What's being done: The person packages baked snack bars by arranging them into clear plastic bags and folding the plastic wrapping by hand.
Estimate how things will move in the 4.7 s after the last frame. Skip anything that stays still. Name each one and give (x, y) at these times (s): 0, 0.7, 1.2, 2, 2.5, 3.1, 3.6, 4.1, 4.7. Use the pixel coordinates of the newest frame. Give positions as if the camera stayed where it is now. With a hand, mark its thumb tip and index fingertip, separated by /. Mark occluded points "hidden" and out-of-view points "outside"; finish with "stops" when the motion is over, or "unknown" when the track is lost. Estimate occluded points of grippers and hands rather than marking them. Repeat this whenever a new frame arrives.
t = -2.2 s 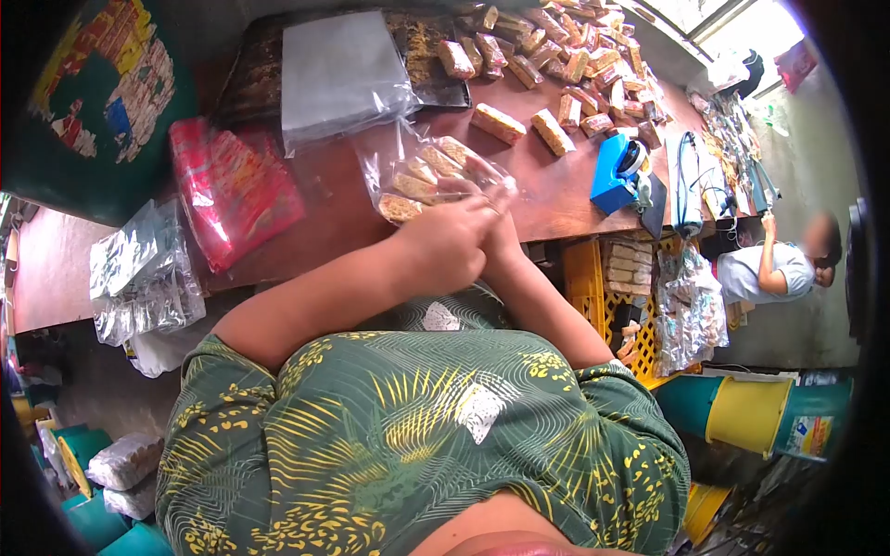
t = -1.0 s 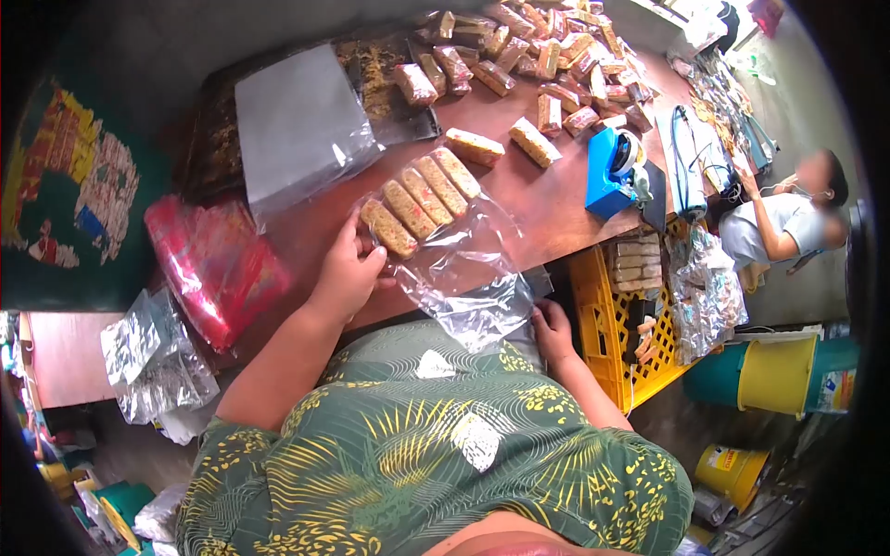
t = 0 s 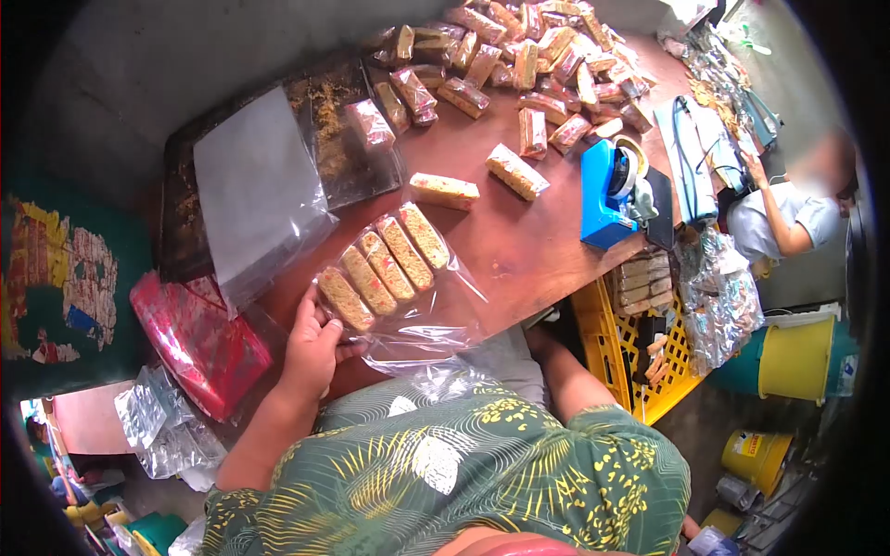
clear plastic bag of snack bars: (396, 282) (315, 308) (298, 299) stops
wrapped snack bar: (444, 190) (444, 190) (444, 190) (442, 236) (416, 263) (440, 308) (440, 300) (438, 310) (432, 309)
wrapped snack bar: (517, 171) (517, 171) (517, 171) (517, 171) (484, 220) (444, 277) (430, 260) (425, 257) (423, 258)
wrapped snack bar: (370, 125) (370, 125) (370, 125) (370, 125) (370, 125) (376, 112) (485, 173) (442, 276) (419, 288)
left hand: (336, 317)/(324, 276) (245, 326)/(223, 301) (441, 344)/(453, 340) (423, 318)/(434, 308) (404, 281)/(399, 245) (430, 325)/(418, 267) (428, 326)/(426, 284) (435, 330)/(393, 246) (429, 328)/(394, 245)
right hand: (502, 309)/(499, 314) (474, 228)/(469, 193) (483, 229)/(481, 216) (452, 251)/(450, 228) (441, 283)/(446, 274) (384, 136)/(386, 120) (517, 176)/(511, 167) (470, 284)/(458, 278) (439, 284)/(430, 239)

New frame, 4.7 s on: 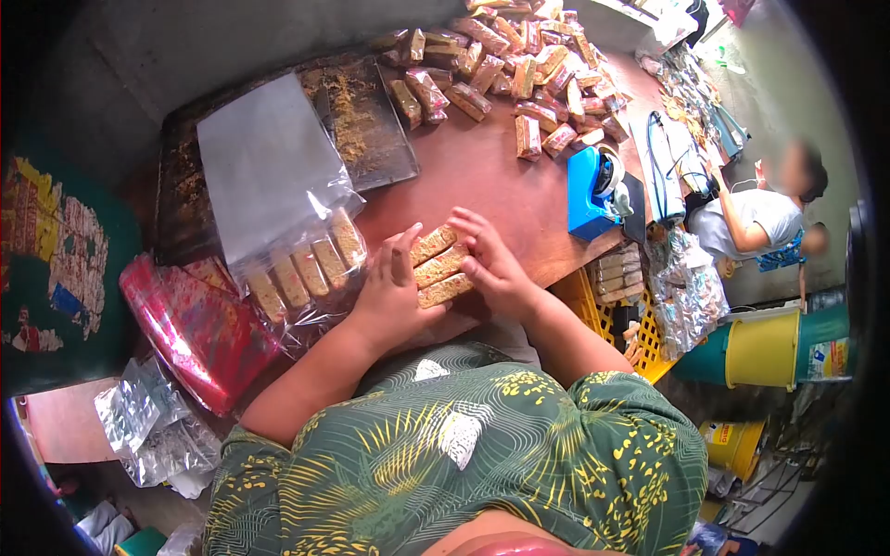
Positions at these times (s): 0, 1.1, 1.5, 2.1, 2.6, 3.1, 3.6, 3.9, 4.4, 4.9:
clear plastic bag of snack bars: (309, 278) (309, 278) (309, 278) (309, 278) (309, 278) (309, 278) (324, 306) (325, 303) (323, 326) (317, 320)
wrapped snack bar: (445, 289) (411, 259) (414, 266) (409, 295) (436, 389) (452, 436) (474, 517) outside outside outside
wrapped snack bar: (431, 245) (440, 244) (440, 245) (445, 248) (443, 264) (443, 265) (469, 288) (452, 397) (441, 416) (381, 378)
wrapped snack bar: (439, 267) (444, 264) (444, 267) (446, 272) (446, 288) (444, 291) (481, 316) (472, 431) (459, 447) (393, 407)
wrapped snack bar: (426, 90) (463, 133) (470, 138) (454, 197) (445, 245) (446, 250) (455, 279) (432, 384) (421, 408) (369, 357)
wrapped snack bar: (467, 101) (467, 101) (462, 96) (461, 180) (448, 229) (450, 237) (442, 276) (415, 392) (401, 424) (356, 363)
left hand: (444, 307)/(417, 227) (441, 309)/(426, 230) (441, 308)/(426, 229) (445, 314)/(430, 232) (450, 323)/(431, 227) (445, 297)/(433, 222) (360, 374)/(345, 346) (367, 390)/(358, 371) (346, 396)/(340, 391) (334, 380)/(332, 374)
right hand: (460, 263)/(449, 223) (467, 148)/(480, 134) (469, 109)/(477, 92) (464, 199)/(471, 178) (451, 267)/(458, 217) (441, 320)/(443, 239) (483, 363)/(472, 274) (516, 469)/(444, 378) (512, 479)/(434, 401) (416, 440)/(377, 365)

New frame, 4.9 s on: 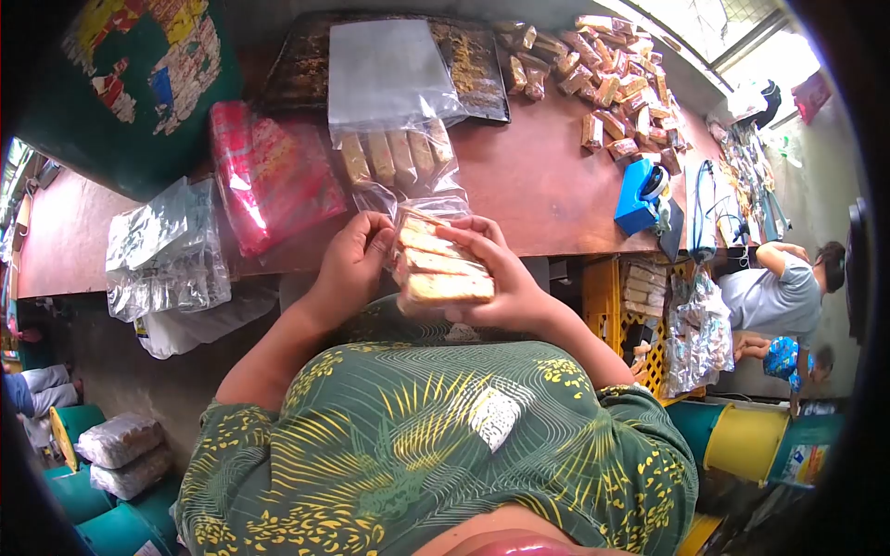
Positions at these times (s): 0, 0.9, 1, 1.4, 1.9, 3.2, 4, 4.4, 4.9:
clear plastic bag of snack bars: (400, 178) (435, 184) (436, 184) (442, 191) (472, 198) (473, 199) (485, 236) stops
wrapped snack bar: (448, 289) (437, 218) (442, 220) (451, 237) (459, 242) (424, 206) (461, 187) (460, 178) (460, 179)
wrapped snack bar: (437, 247) (463, 212) (466, 209) (475, 197) (496, 217) (470, 221) (455, 227) stops
wrapped snack bar: (444, 267) (451, 204) (453, 205) (462, 217) (478, 229) (447, 214) (458, 206) stops
wrapped snack bar: (430, 232) (466, 200) (470, 197) (482, 186) (507, 209) (487, 230) (447, 249) stops
wrapped snack bar: (424, 220) hidden hidden hidden (523, 195) (507, 234) (448, 267) stops
left hand: (393, 234)/(391, 233) (493, 245)/(492, 236) (486, 248)/(483, 240) (428, 233)/(384, 197) (439, 236)/(421, 196) (421, 180)/(444, 157) (463, 169)/(470, 171) (447, 152)/(440, 154) (450, 166)/(444, 168)
right hand: (448, 318)/(440, 230) (458, 234)/(471, 192) (456, 233)/(473, 190) (477, 265)/(501, 220) (506, 263)/(514, 251) (564, 301)/(551, 257) (534, 194)/(540, 203) stops

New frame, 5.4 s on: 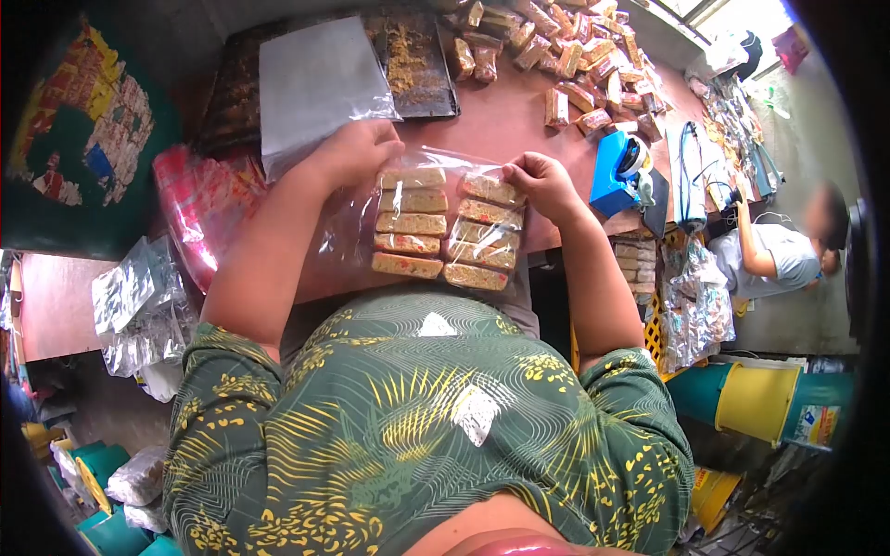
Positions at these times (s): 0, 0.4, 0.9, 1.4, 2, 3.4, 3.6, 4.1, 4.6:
clear plastic bag of snack bars: (445, 225) (457, 178) (447, 202) (443, 202) (446, 208) (443, 204) (444, 205) (446, 196) (445, 196)
wrapped snack bar: (413, 178) (415, 202) (417, 238) (418, 239) (413, 246) (421, 245) (421, 243) (416, 227) (411, 226)
wrapped snack bar: (410, 222) (412, 211) (415, 195) (414, 197) (413, 200) (412, 199) (412, 199) (413, 185) (412, 186)
wrapped snack bar: (412, 200) (414, 207) (418, 218) (416, 218) (414, 223) (415, 222) (415, 221) (415, 206) (414, 206)
wrapped snack bar: (407, 243) (410, 216) (414, 177) (412, 178) (412, 180) (410, 179) (411, 180) (412, 167) (411, 168)
wrapped snack bar: (406, 265) (410, 223) (416, 161) (413, 162) (413, 163) (410, 161) (410, 162) (414, 151) (414, 151)
left hand: (399, 147)/(394, 151) (388, 175)/(375, 174) (391, 239)/(380, 239) (387, 243)/(378, 244) (380, 270)/(379, 265) (403, 279)/(408, 276) (408, 283)/(407, 281) (411, 260)/(414, 260) (397, 252)/(405, 254)
right hand: (502, 168)/(504, 175) (535, 204)/(544, 203) (499, 256)/(514, 250) (470, 256)/(480, 246) (506, 277)/(497, 270) (506, 261)/(503, 256) (505, 263)/(502, 256) (507, 263)/(501, 257) (507, 265)/(510, 261)

